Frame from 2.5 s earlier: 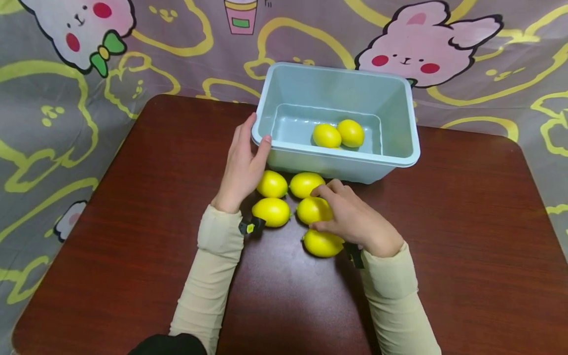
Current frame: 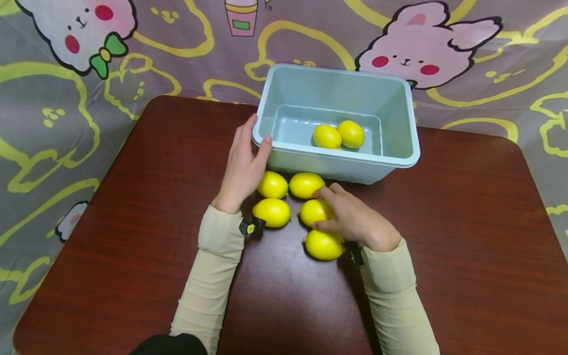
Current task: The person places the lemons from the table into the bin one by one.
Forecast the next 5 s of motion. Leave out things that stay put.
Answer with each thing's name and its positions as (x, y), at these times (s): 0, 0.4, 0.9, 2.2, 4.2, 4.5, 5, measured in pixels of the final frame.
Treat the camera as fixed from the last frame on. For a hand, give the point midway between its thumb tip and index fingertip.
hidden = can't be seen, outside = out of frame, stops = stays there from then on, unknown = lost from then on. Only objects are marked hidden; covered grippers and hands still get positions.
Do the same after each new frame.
yellow lemon: (317, 213) (320, 212) (326, 204) (334, 178) (393, 138) stops
right hand: (314, 213) (317, 213) (325, 206) (328, 184) (390, 141) stops

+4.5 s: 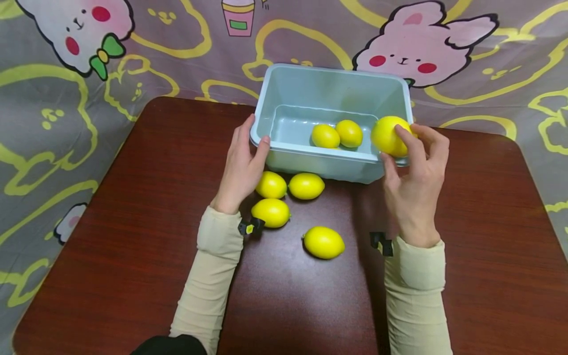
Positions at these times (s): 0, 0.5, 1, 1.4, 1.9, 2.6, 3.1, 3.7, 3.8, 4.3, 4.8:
yellow lemon: (392, 136) (391, 136) (390, 135) (366, 152) stops
right hand: (390, 139) (391, 138) (390, 139) (388, 142) (384, 144) (364, 151) (358, 157) (325, 203) (320, 214) (310, 244) (315, 246)

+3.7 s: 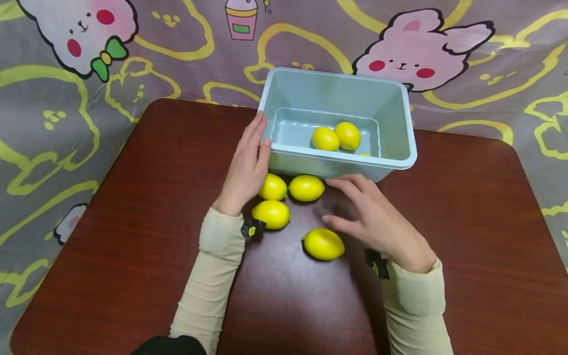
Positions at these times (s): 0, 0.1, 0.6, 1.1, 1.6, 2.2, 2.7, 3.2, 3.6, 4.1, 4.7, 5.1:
yellow lemon: (323, 245) (323, 245) (321, 243) (321, 243) (320, 234) (317, 219) (320, 213) (329, 199) (340, 192) (360, 176) (387, 158) (399, 147)
right hand: (326, 204) (321, 215) (310, 245) (315, 247) (314, 237) (308, 224) (310, 216) (318, 202) (328, 193) (348, 175) (379, 157) (396, 148)

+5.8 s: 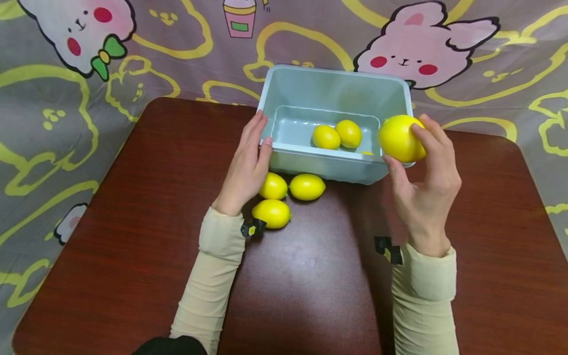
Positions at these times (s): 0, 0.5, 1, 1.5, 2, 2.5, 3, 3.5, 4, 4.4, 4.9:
yellow lemon: (404, 139) (404, 137) (398, 137) (397, 138) (360, 132) stops
right hand: (402, 138) (401, 138) (397, 137) (396, 138) (398, 140) (394, 142) (377, 145) (338, 162) (307, 187) (303, 189) (300, 191)

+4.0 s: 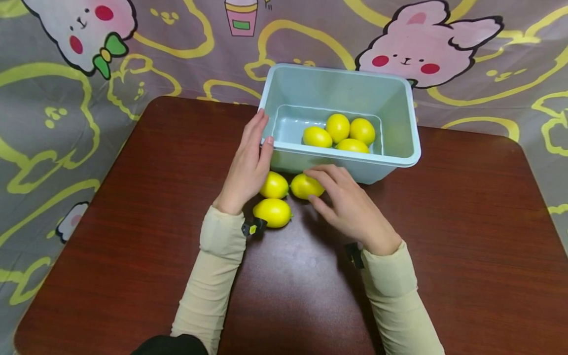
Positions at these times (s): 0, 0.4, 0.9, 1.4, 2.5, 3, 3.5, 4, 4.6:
yellow lemon: (308, 185) (308, 185) (307, 186) (310, 191) (319, 204) (320, 203) (320, 202) (319, 200) (317, 197)
right hand: (308, 186) (304, 188) (302, 191) (303, 195) (309, 204) (308, 203) (309, 204) (307, 204) (306, 199)

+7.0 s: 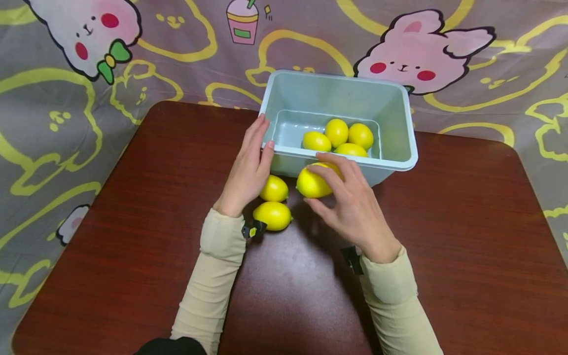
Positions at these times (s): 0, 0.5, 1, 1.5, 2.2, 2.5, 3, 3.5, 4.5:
yellow lemon: (319, 180) (322, 175) (324, 171) (328, 167) (330, 142) (335, 138) (342, 136) stops
right hand: (307, 185) (310, 180) (312, 176) (315, 172) (319, 142) (321, 139) (330, 135) (331, 136) (337, 134)

